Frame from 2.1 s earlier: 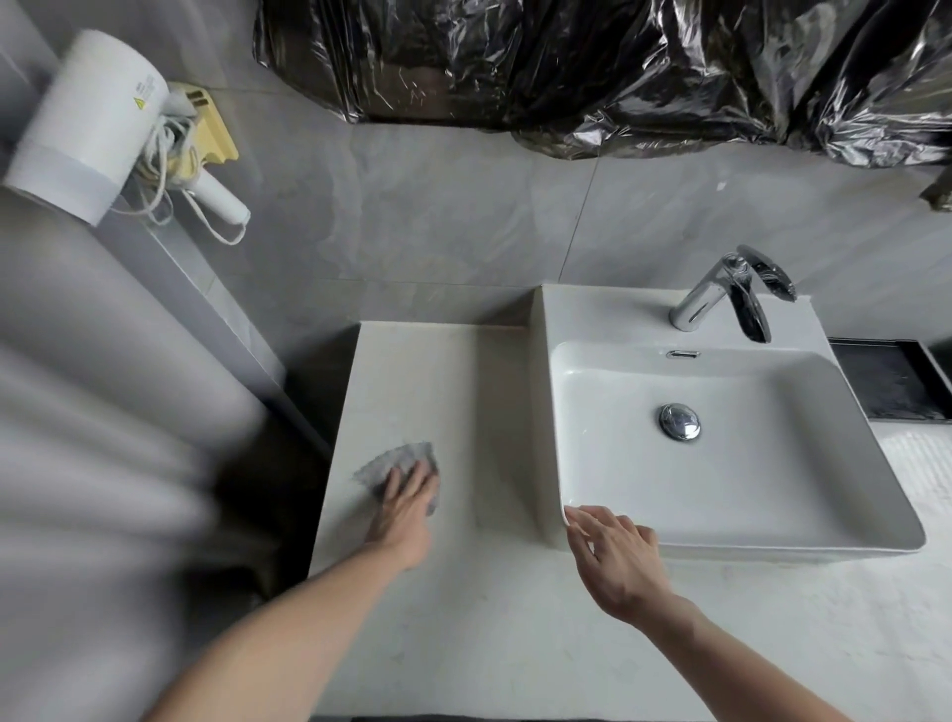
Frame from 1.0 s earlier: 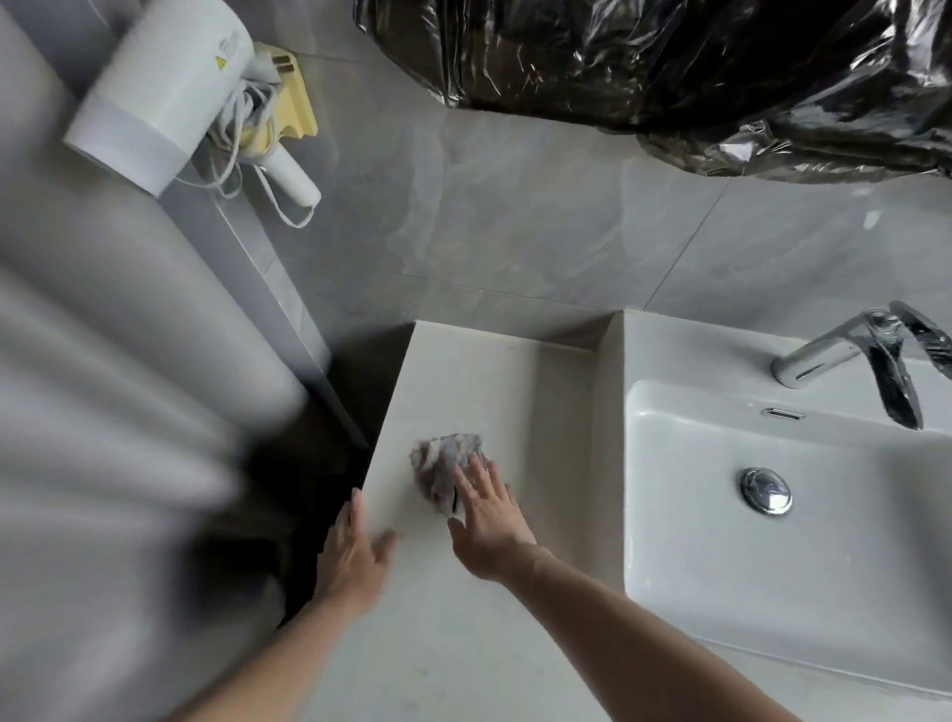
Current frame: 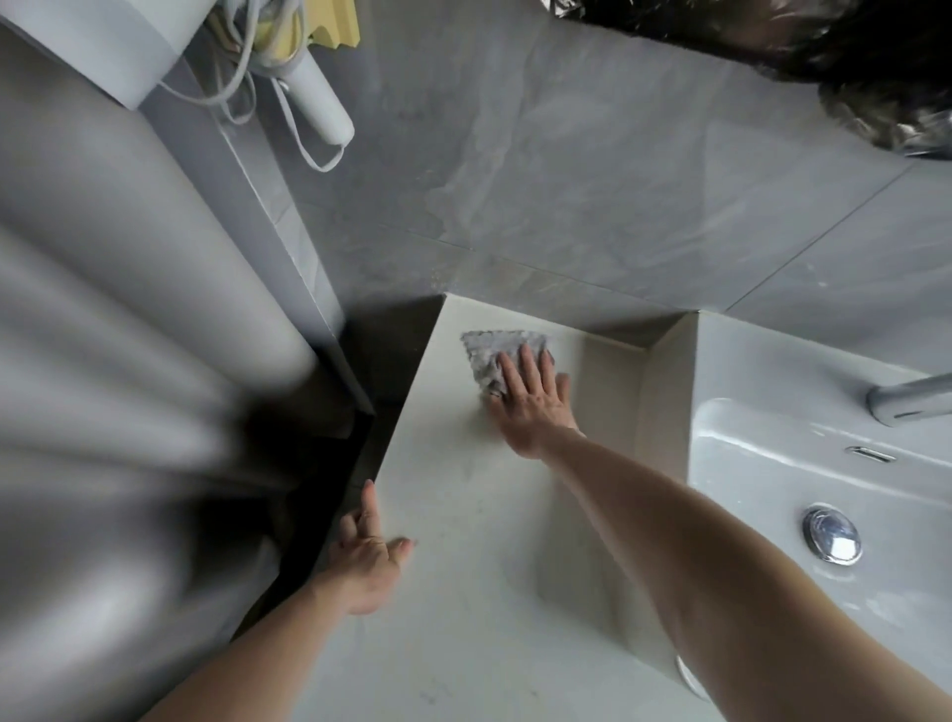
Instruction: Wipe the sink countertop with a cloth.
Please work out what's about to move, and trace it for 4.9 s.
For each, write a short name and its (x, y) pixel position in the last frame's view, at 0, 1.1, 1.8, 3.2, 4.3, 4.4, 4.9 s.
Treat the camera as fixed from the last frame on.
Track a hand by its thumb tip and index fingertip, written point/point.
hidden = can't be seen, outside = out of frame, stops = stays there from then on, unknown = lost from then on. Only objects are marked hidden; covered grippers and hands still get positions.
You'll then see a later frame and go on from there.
small gray cloth: (503, 356) (590, 421) (577, 462) (589, 411) (642, 352) (636, 386) (604, 579)
right hand: (491, 393)/(506, 355) (552, 453)/(587, 415) (515, 499)/(569, 457) (596, 457)/(600, 407) (663, 379)/(639, 367) (677, 395)/(660, 384) (643, 627)/(638, 607)

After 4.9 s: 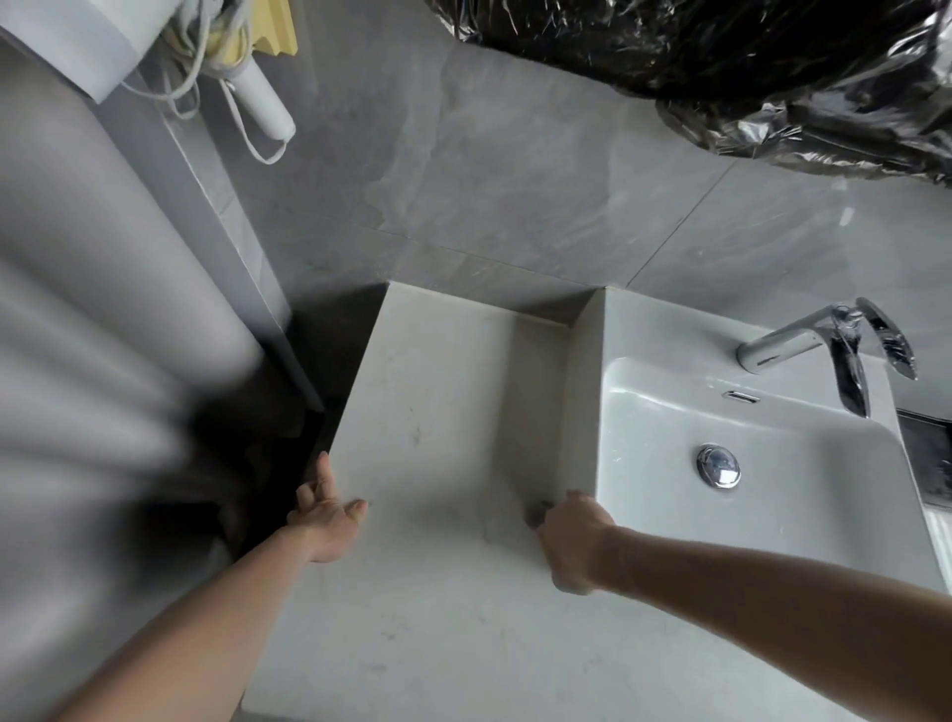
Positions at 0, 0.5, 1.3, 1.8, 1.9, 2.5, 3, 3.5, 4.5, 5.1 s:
small gray cloth: (537, 514) (533, 385) (439, 352) (440, 457) (479, 417) (453, 573) (507, 601) (535, 589) (670, 653) (780, 685)
left hand: (362, 499)/(315, 457) (361, 499)/(316, 457) (359, 500)/(315, 458) (362, 499)/(316, 455) (361, 499)/(317, 456) (361, 501)/(320, 458) (479, 665)/(512, 610) (545, 646)/(540, 574) outside/(532, 619) outside/(532, 619)
right hand: (569, 546)/(566, 533) (540, 425)/(529, 394) (432, 404)/(440, 361) (444, 514)/(449, 466) (471, 471)/(489, 428) (448, 666)/(455, 589) (521, 672)/(509, 597) outside/(727, 712) (664, 706)/(661, 620) outside/(755, 655)

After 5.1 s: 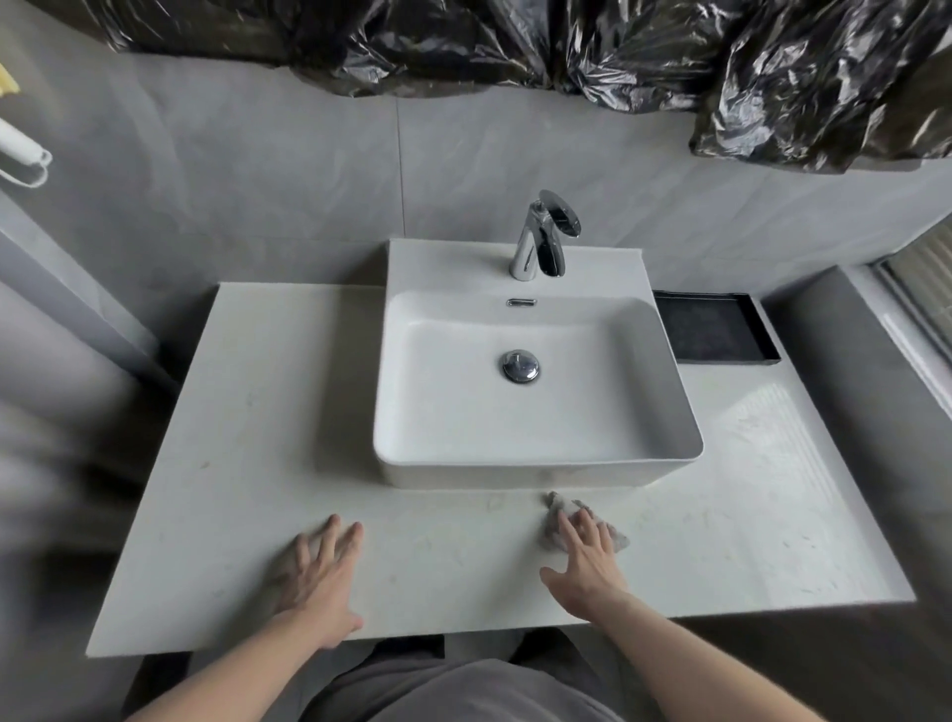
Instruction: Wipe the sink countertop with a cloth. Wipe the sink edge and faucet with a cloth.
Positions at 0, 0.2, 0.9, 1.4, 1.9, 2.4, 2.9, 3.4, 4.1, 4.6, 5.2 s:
small gray cloth: (577, 523) (526, 519) (727, 496) (691, 499) (669, 386) (730, 505) (653, 330) (661, 388) (672, 425) (584, 455) (650, 454)
left hand: (355, 615)/(355, 521) (357, 597)/(369, 522) (565, 566)/(529, 508) (568, 581)/(531, 518) (560, 568)/(517, 492) (575, 565)/(521, 490) (562, 566)/(519, 492) (560, 570)/(525, 490) (559, 573)/(526, 493) (542, 563)/(510, 504) (413, 451)/(390, 413)
right hand: (545, 567)/(561, 507) (503, 573)/(509, 511) (717, 524)/(719, 487) (698, 527)/(676, 495) (663, 411)/(649, 388) (752, 511)/(729, 506) (668, 347)/(642, 327) (686, 388)/(658, 401) (691, 423)/(670, 440) (612, 459)/(578, 455) (668, 457)/(639, 452)

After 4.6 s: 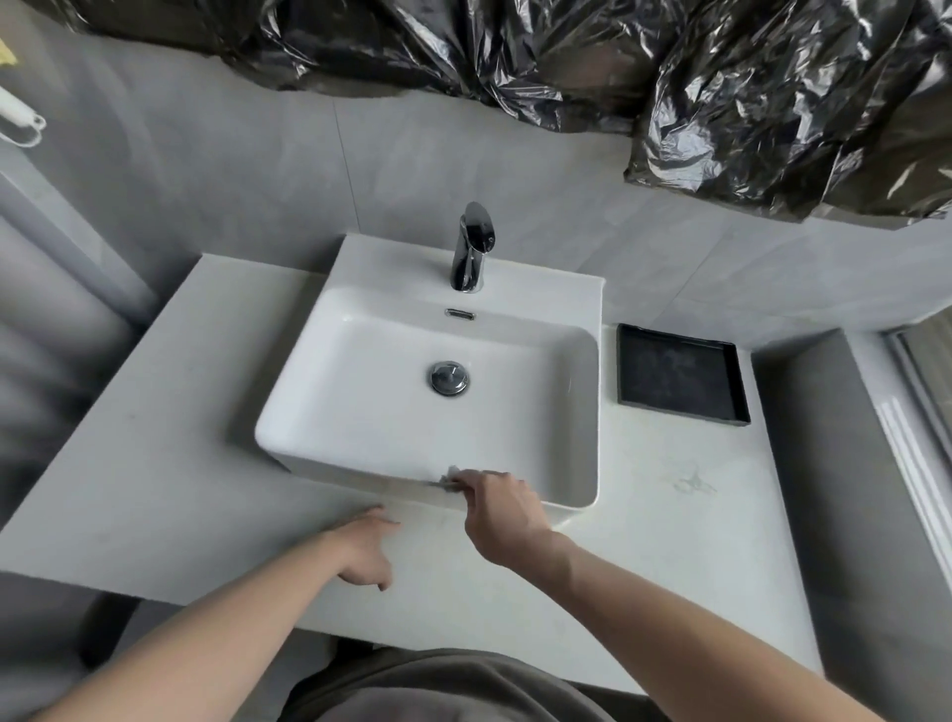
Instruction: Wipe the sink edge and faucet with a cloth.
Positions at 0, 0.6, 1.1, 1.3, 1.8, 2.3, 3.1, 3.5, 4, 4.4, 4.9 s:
small gray cloth: (452, 479) (537, 493) (316, 451) (414, 449) (322, 452) (457, 446) (270, 425) (428, 469) (287, 444) (315, 440) (246, 386)
left hand: (392, 580)/(393, 514) (278, 440)/(277, 400) (263, 432)/(278, 419) (267, 432)/(279, 422) (269, 433)/(283, 414) (270, 435)/(280, 423) (230, 435)/(249, 422) (262, 433)/(265, 405) (242, 443)/(258, 426) (212, 456)/(231, 438) (197, 433)/(229, 422)
right hand: (477, 490)/(449, 478) (550, 501)/(529, 489) (339, 468)/(318, 451) (434, 465)/(413, 448) (329, 463)/(323, 454) (473, 455)/(456, 447) (283, 440)/(268, 438) (436, 471)/(423, 468) (300, 447)/(287, 442) (328, 439)/(309, 437) (251, 414)/(233, 398)

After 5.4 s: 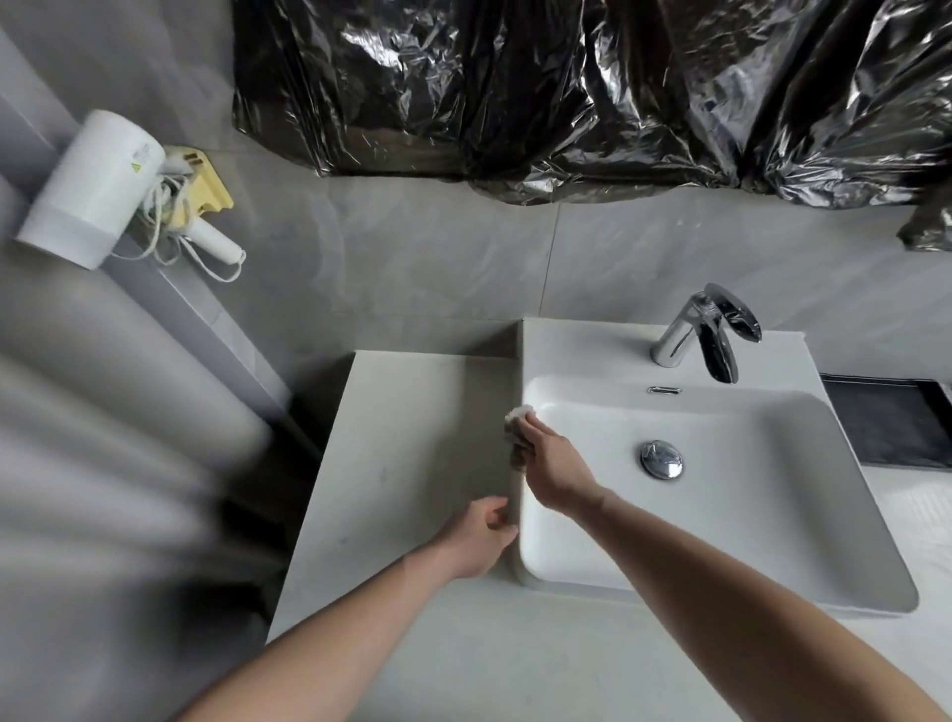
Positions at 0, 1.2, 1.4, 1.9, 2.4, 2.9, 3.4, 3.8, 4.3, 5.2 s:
small gray cloth: (518, 424) (514, 363) (576, 360) (774, 404) (738, 353) (860, 451) (821, 404) (896, 561) (905, 553) (797, 618)
left hand: (516, 526)/(515, 508) (521, 527)/(519, 529) (521, 529)/(513, 533) (519, 527)/(530, 528) (523, 529)/(531, 520) (528, 528)/(530, 522) (523, 528)/(526, 523) (518, 530)/(509, 518) (520, 529)/(507, 515) (526, 532)/(527, 534)
right hand: (533, 452)/(505, 431) (521, 392)/(502, 367) (602, 400)/(578, 353) (782, 415)/(762, 403) (778, 383)/(747, 351) (871, 467)/(844, 450) (835, 426)/(826, 385) (917, 597)/(896, 526) (917, 543)/(886, 571) (797, 630)/(789, 606)

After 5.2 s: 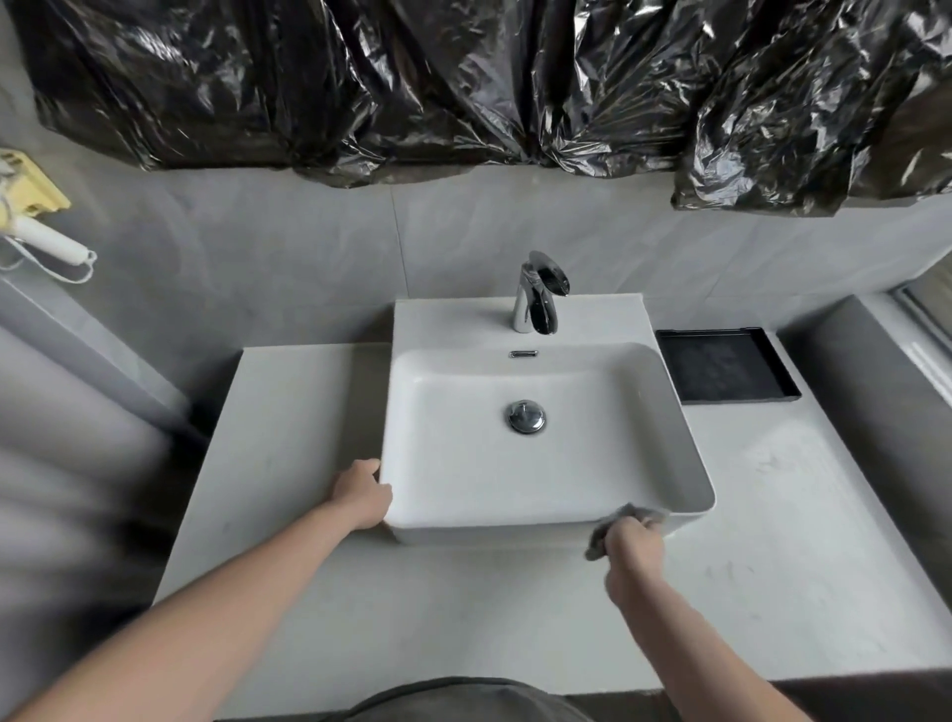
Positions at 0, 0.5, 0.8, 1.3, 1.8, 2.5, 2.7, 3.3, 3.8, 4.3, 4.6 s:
small gray cloth: (619, 529) (673, 458) (655, 400) (606, 372) (415, 375) (591, 500) (646, 498) (664, 498) (625, 301) (570, 265) (533, 277)
left hand: (384, 487)/(386, 489) (379, 486)/(382, 485) (386, 445)/(382, 413) (379, 450)/(375, 415) (385, 449)/(389, 420) (386, 450)/(386, 417) (386, 450)/(388, 417) (385, 448)/(390, 418) (380, 446)/(382, 413) (380, 449)/(387, 418) (381, 450)/(391, 418)
right hand: (619, 539)/(612, 520) (692, 489)/(671, 456) (652, 417)/(655, 411) (611, 386)/(599, 373) (425, 389)/(412, 388) (608, 508)/(608, 517) (643, 488)/(657, 515) (678, 500)/(669, 508) (626, 311)/(616, 315) (581, 241)/(564, 248) (533, 288)/(524, 293)

